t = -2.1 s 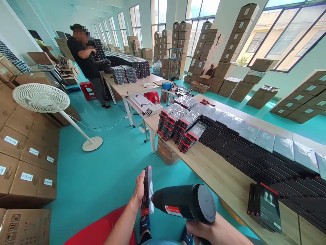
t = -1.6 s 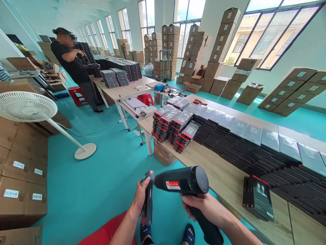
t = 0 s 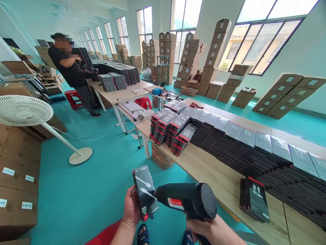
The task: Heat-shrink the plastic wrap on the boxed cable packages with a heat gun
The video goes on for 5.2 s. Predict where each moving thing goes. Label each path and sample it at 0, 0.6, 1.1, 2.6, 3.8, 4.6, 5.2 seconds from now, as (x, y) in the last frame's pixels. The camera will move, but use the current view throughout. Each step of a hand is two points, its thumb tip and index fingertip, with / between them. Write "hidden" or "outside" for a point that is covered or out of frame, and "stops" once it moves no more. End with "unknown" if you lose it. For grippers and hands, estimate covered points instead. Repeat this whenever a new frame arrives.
black heat gun: (190, 202) (203, 186) (200, 184) (194, 172) (189, 201) (184, 193) (187, 192)
black and red plastic-wrapped cable box: (145, 192) (151, 199) (155, 201) (152, 198) (140, 188) (133, 186) (135, 186)
left hand: (138, 184)/(146, 176) (144, 189)/(151, 184) (152, 187)/(156, 191) (150, 186)/(155, 188) (135, 179)/(143, 172) (127, 182)/(130, 183) (125, 183)/(131, 178)
right hand: (188, 223)/(187, 223) (203, 192)/(196, 194) (199, 194)/(192, 195) (186, 187)/(185, 186) (192, 220)/(194, 222) (178, 217)/(179, 221) (181, 209)/(180, 209)

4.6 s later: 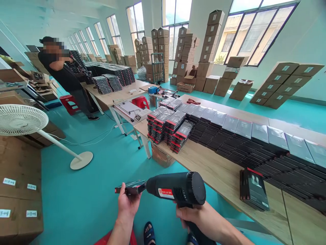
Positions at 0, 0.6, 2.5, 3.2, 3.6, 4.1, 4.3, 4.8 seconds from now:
black heat gun: (180, 191) (182, 189) (183, 169) (187, 203) (196, 184) (194, 180) (178, 194) (173, 196)
black and red plastic-wrapped cable box: (131, 187) (134, 187) hidden (137, 193) (139, 197) (144, 202) (145, 197) (140, 198)
right hand: (174, 214)/(175, 218) (176, 207)/(177, 207) (181, 184)/(178, 183) (193, 230)/(192, 228) (196, 191)/(191, 194) (193, 184)/(188, 187) (184, 220)/(182, 216) (183, 221)/(185, 220)

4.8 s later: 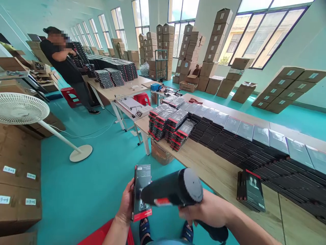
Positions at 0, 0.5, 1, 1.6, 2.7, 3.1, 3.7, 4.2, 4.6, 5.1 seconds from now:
black heat gun: (176, 192) (182, 205) (185, 169) (170, 193) (187, 182) (192, 184) (190, 183) (182, 178) (182, 181) (189, 177)
black and red plastic-wrapped cable box: (142, 192) (137, 188) (143, 191) (131, 187) (132, 182) (131, 179) (133, 178) (139, 180) (141, 183) (143, 181)
left hand: (139, 179)/(148, 179) (130, 178)/(140, 172) (140, 179)/(148, 178) (123, 181)/(132, 177) (128, 179)/(132, 171) (124, 181)/(124, 175) (125, 179)/(126, 175) (141, 184)/(139, 177) (141, 186)/(139, 180) (140, 187)/(139, 179)
right hand: (184, 216)/(187, 216) (188, 230)/(187, 230) (181, 186)/(180, 183) (173, 213)/(172, 214) (187, 196)/(182, 194) (193, 198)/(189, 197) (186, 198)/(184, 199) (181, 195)/(179, 194) (178, 200)/(177, 197) (187, 191)/(184, 191)

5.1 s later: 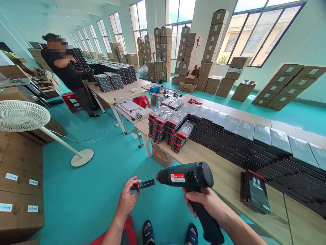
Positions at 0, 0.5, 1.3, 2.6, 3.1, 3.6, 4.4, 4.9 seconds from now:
black heat gun: (188, 180) (174, 186) (180, 182) (171, 185) (164, 180) (159, 194) (169, 191) (166, 195)
black and red plastic-wrapped cable box: (143, 184) (135, 187) (138, 186) (137, 209) (137, 214) (137, 208) (128, 197) (128, 195)
left hand: (140, 191)/(139, 183) (140, 191)/(140, 183) (136, 191)/(137, 185) (134, 190)/(142, 191) (134, 190)/(143, 192) (137, 186)/(147, 186) (121, 191)/(127, 190) (120, 192)/(125, 190)
right hand: (187, 195)/(184, 194) (177, 207)/(174, 202) (178, 200)/(176, 198) (169, 206)/(169, 203) (163, 196)/(164, 193) (166, 211)/(165, 206) (165, 214)/(164, 210) (167, 215)/(166, 211)

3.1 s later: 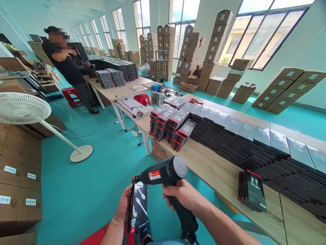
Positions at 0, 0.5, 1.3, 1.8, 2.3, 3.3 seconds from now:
black heat gun: (167, 176) (163, 187) (172, 186) (168, 190) (173, 183) (184, 188)
black and red plastic-wrapped cable box: (139, 208) (139, 202) (129, 192) (129, 190) (129, 190) (132, 189)
left hand: (136, 184)/(145, 187) (138, 181)/(148, 181) (123, 186)/(128, 185) (121, 187)/(126, 185) (121, 188)/(123, 187) (126, 189)/(126, 182)
right hand: (166, 190)/(167, 187) (169, 204)/(168, 200) (167, 208)/(166, 204) (169, 208)/(169, 205) (171, 197)/(169, 195) (179, 207)/(178, 203)

